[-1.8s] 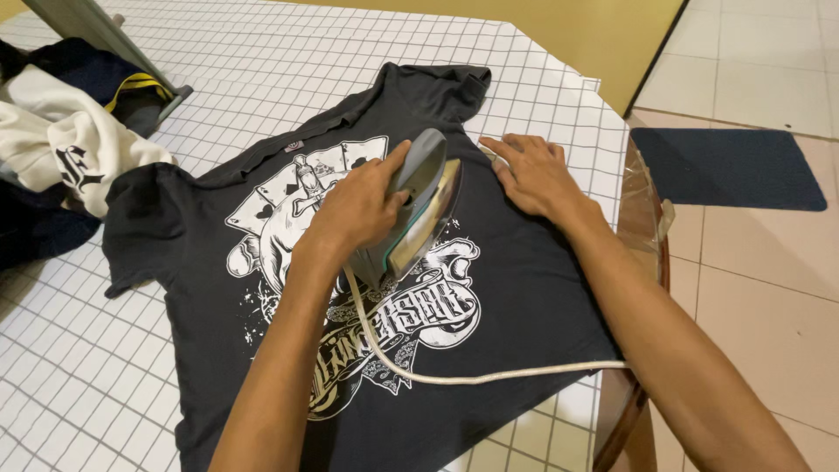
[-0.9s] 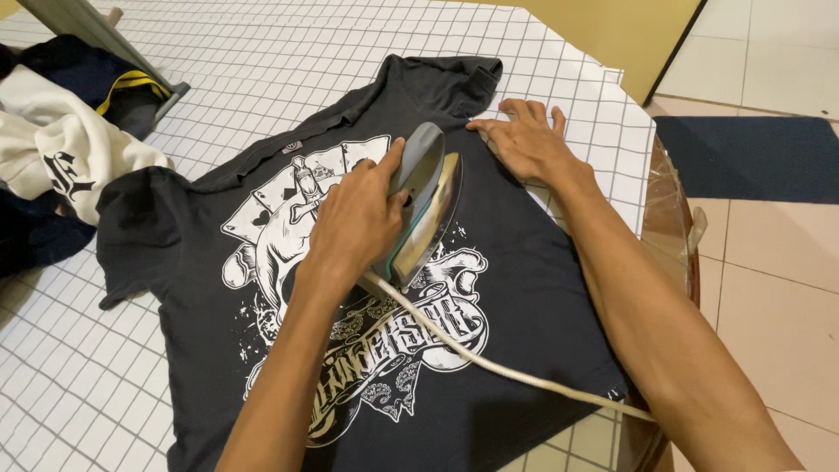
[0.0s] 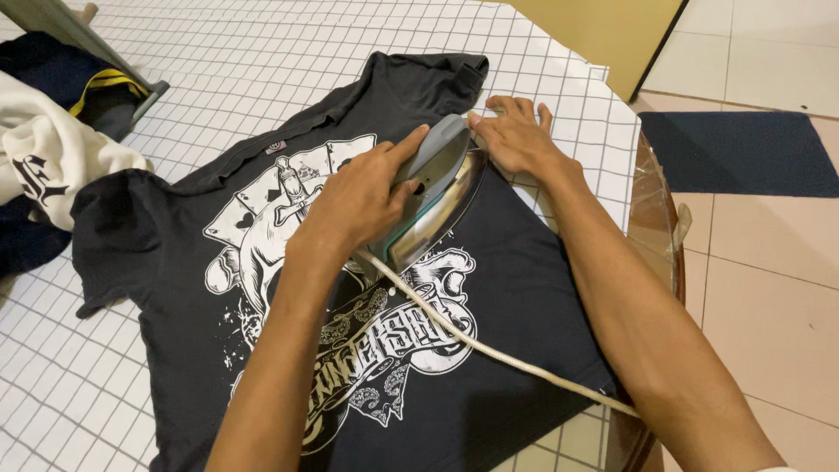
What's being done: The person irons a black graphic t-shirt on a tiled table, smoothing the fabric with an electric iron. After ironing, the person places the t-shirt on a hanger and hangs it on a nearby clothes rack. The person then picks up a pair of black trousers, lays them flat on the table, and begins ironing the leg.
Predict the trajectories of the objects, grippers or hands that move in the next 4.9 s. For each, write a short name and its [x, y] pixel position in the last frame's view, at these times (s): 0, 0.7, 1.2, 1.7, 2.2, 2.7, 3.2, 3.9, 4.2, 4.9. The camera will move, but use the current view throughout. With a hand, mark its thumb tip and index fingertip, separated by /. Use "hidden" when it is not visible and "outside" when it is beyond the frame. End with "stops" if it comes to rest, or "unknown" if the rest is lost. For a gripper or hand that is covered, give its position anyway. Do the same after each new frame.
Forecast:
grey electric iron: [427, 194] [426, 191] [446, 214] [450, 235] [439, 230] [444, 230] [455, 227] [481, 240] [489, 253] [515, 263]
left hand: [416, 185]/[422, 125] [411, 183]/[408, 119] [430, 208]/[441, 148] [439, 227]/[457, 166] [430, 224]/[449, 158] [426, 221]/[449, 157] [441, 218]/[461, 156] [470, 233]/[494, 168] [477, 247]/[496, 181] [505, 258]/[528, 191]
right hand: [474, 116]/[472, 128] [476, 113]/[462, 127] [475, 108]/[457, 130] [474, 107]/[457, 131] [518, 193]/[541, 178] [557, 293]/[571, 274] [601, 298]/[614, 287] [617, 303]/[605, 279] [607, 302]/[603, 279] [621, 299]/[626, 281]

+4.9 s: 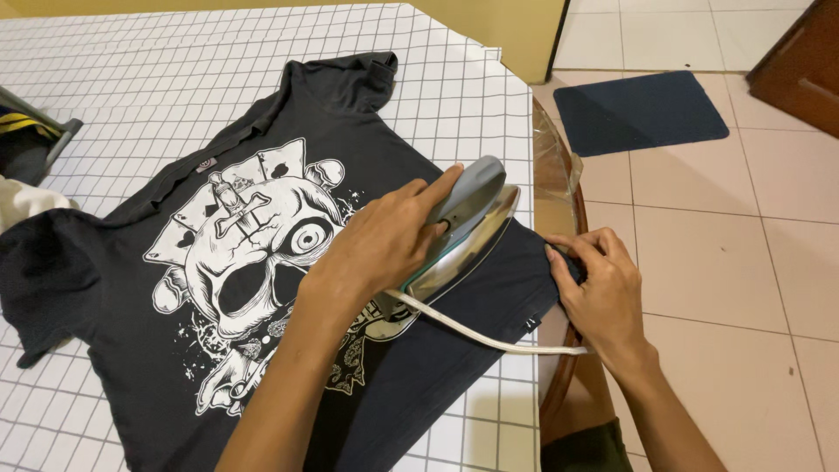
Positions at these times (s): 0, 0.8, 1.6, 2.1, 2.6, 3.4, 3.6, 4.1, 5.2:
grey electric iron: [451, 232] [463, 231] [458, 225] [366, 227] [387, 230] [443, 243] [454, 242] [464, 248] [453, 241]
left hand: [441, 229]/[452, 165] [456, 221]/[464, 159] [449, 215]/[459, 155] [354, 229]/[382, 176] [370, 222]/[394, 189] [430, 238]/[453, 211] [447, 231]/[466, 204] [457, 243]/[475, 210] [445, 233]/[464, 205]
right hand: [551, 252]/[552, 236] [543, 242]/[545, 220] [531, 253]/[528, 234] [530, 254]/[532, 238] [536, 254]/[540, 239] [549, 253]/[559, 231] [549, 253]/[559, 232] [549, 257]/[555, 235] [558, 250]/[563, 235]

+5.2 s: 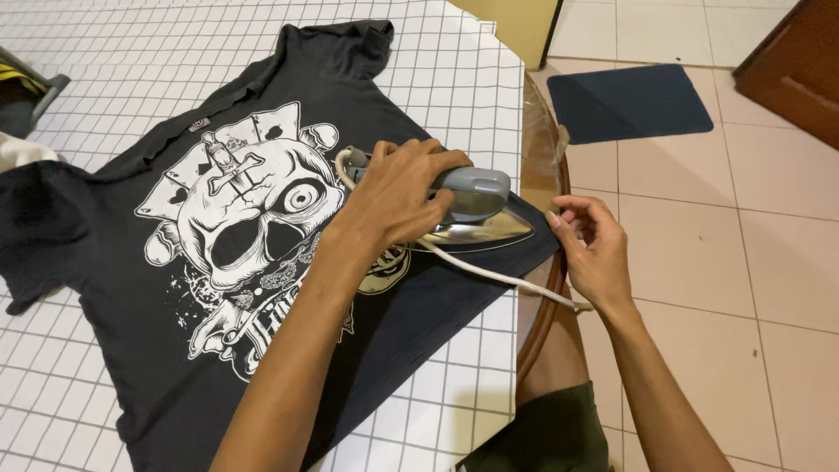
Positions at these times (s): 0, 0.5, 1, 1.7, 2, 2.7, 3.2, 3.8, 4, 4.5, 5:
grey electric iron: [448, 207] [451, 216] [429, 216] [425, 212] [415, 216] [415, 226] [415, 234] [403, 247] [398, 244] [388, 246] [373, 266]
left hand: [442, 196]/[460, 170] [408, 242]/[424, 154] [433, 318]/[413, 273] [424, 339]/[427, 326] [424, 339]/[427, 326] [422, 343]/[423, 327] [421, 360]/[416, 334] [386, 370]/[385, 321] [376, 368]/[373, 352] [373, 378]/[372, 373] [383, 389]/[373, 375]
right hand: [551, 218]/[556, 204] [509, 295]/[522, 271] [527, 172]/[519, 156] [403, 212]/[389, 156] [390, 216]/[370, 153] [385, 227]/[381, 163] [388, 228]/[387, 165] [380, 241]/[365, 174] [374, 237]/[360, 169] [360, 236]/[348, 165] [344, 259]/[331, 189]

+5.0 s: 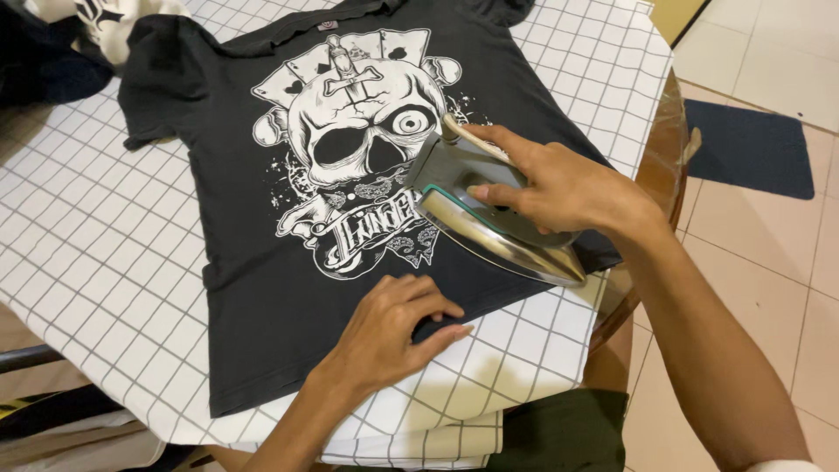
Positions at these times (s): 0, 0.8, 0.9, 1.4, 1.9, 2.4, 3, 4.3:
grey electric iron: [496, 212] [468, 224] [466, 220] [461, 230] [447, 240] [473, 196] [463, 201] [445, 222]
left hand: [462, 333]/[451, 319] [299, 289]/[254, 246] [298, 289]/[253, 245] [296, 294]/[248, 250] [295, 295]/[245, 251] [286, 297]/[248, 254] [359, 301]/[318, 252] [373, 356]/[365, 349]
right hand: [467, 198]/[467, 127] [441, 207]/[436, 134] [439, 199]/[436, 124] [440, 213]/[436, 147] [418, 220]/[409, 141] [476, 166]/[470, 94] [467, 206]/[476, 197] [424, 271]/[451, 229]

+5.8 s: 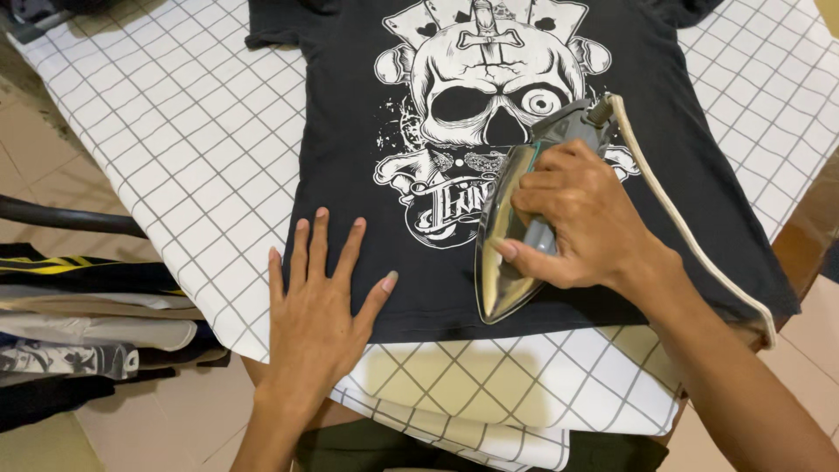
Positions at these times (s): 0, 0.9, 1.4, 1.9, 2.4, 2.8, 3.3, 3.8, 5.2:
grey electric iron: [535, 212] [500, 204] [477, 202] [490, 192] [491, 187] [449, 201] [431, 182] [438, 172] [422, 131]
left hand: [390, 281]/[356, 223] [370, 286]/[315, 222] [372, 288]/[312, 224] [373, 289]/[310, 222] [373, 293]/[309, 225] [371, 303]/[302, 227] [323, 229]/[302, 201] [334, 94]/[312, 107] [323, 71]/[327, 65]
right hand: [502, 249]/[534, 224] [462, 228]/[493, 204] [440, 236]/[473, 211] [470, 228]/[483, 190] [471, 214]/[485, 188] [426, 233]/[444, 204] [385, 201]/[414, 169] [433, 220]/[441, 128] [360, 114]/[408, 96]

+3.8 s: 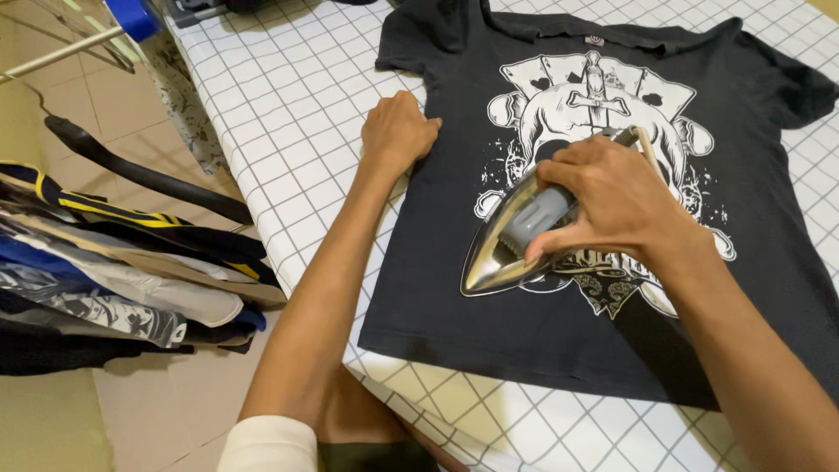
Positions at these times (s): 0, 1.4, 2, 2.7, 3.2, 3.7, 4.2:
grey electric iron: [537, 218] [526, 176] [518, 170] [506, 199] [502, 225] [505, 258] [496, 258]
left hand: [440, 122]/[415, 128] [435, 100]/[440, 95] [441, 112]/[441, 88] stops
right hand: [527, 263]/[544, 177] [475, 149]/[516, 139] [472, 139]/[514, 134] [457, 184]/[498, 161] [453, 223]/[497, 201] [457, 258]/[493, 219] [448, 262]/[490, 221]

